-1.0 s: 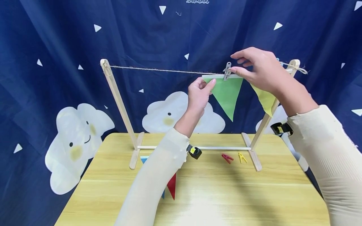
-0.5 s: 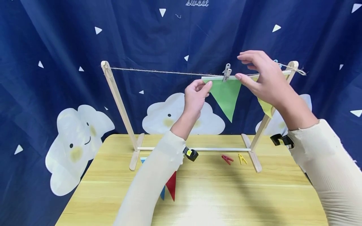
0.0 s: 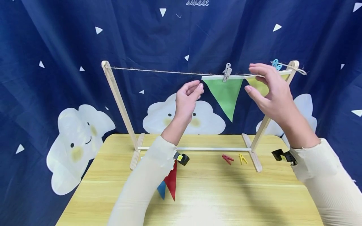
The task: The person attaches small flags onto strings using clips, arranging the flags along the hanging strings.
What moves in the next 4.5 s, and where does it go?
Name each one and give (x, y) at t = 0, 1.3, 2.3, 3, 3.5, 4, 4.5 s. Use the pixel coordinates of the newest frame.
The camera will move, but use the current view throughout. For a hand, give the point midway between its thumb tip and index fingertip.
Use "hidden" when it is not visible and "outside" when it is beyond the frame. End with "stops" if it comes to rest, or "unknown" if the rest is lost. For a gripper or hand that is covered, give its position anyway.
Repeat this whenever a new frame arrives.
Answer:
left hand: (200, 83) (187, 109) (173, 134) (164, 147) (160, 153) (157, 157) (156, 157)
right hand: (249, 78) (239, 119) (242, 141) (243, 154) (242, 159) stops

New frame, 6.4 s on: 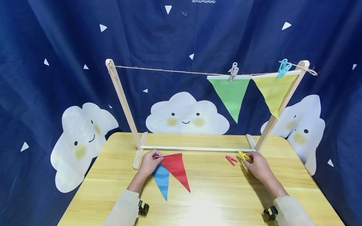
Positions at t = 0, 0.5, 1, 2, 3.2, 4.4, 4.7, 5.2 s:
red triangular flag: (176, 167) (175, 164) (175, 162) (175, 155) (183, 138) (185, 123) (187, 117) (189, 106)
yellow clothespin: (244, 156) (240, 152) (239, 146) (233, 137) (220, 118) (212, 93) (211, 87) (205, 76)
left hand: (161, 158) (161, 155) (163, 152) (165, 143) (171, 127) (174, 108) (174, 103) (174, 91)
right hand: (245, 160) (241, 155) (241, 148) (235, 139) (222, 119) (215, 94) (212, 87) (207, 75)

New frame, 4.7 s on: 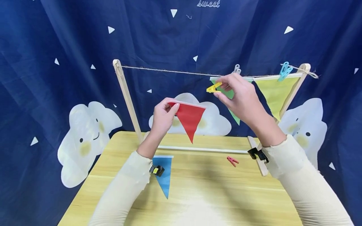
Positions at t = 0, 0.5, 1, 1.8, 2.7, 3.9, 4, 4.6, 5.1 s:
red triangular flag: (189, 117) (192, 106) (192, 100) (193, 95) (195, 94) stops
yellow clothespin: (214, 88) (208, 77) (208, 69) (204, 66) (199, 71) (198, 74) stops
left hand: (177, 103) (177, 91) (177, 83) (179, 79) stops
right hand: (215, 88) (210, 76) (210, 67) (204, 63) (198, 65) (197, 71) (197, 70) (200, 69) (202, 68)

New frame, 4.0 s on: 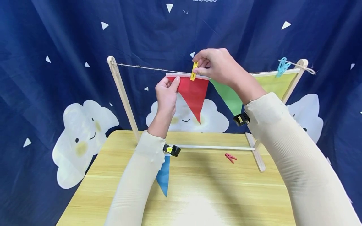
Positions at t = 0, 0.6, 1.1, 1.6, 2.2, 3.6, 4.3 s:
left hand: (178, 75) (178, 76) (177, 77) (174, 81) (174, 96) (167, 136) (156, 148)
right hand: (194, 67) (197, 66) (199, 65) (203, 72) (215, 95) (231, 140) (231, 153)

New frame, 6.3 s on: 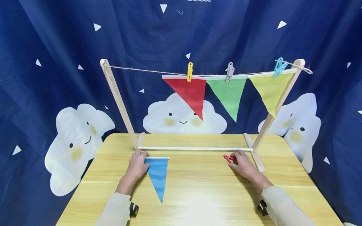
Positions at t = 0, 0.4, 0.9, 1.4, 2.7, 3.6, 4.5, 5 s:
blue triangular flag: (158, 174) (158, 174) (160, 176) (160, 175) (161, 173) (160, 162) (158, 145) (157, 139)
red clothespin: (228, 158) (229, 158) (229, 159) (229, 159) (225, 160) (213, 149) (205, 134) (197, 124)
left hand: (147, 161) (147, 163) (148, 163) (150, 161) (149, 159) (148, 151) (146, 136) (144, 127)
right hand: (230, 162) (230, 163) (230, 163) (230, 163) (227, 163) (215, 151) (207, 135) (199, 124)

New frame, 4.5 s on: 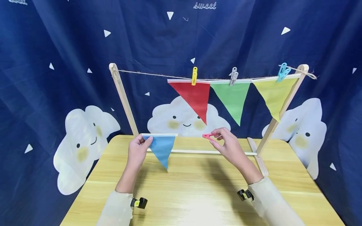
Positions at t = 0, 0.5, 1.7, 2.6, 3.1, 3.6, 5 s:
blue triangular flag: (162, 147) (162, 140) (159, 122) (155, 110) (155, 102) (153, 97) (152, 94)
red clothespin: (208, 136) (201, 126) (182, 101) (161, 73) (157, 65) (155, 66) (153, 72)
left hand: (150, 138) (149, 129) (144, 108) (139, 95) (139, 86) (136, 79) (136, 75)
right hand: (211, 138) (203, 126) (184, 101) (159, 72) (154, 64) (152, 62) (150, 68)

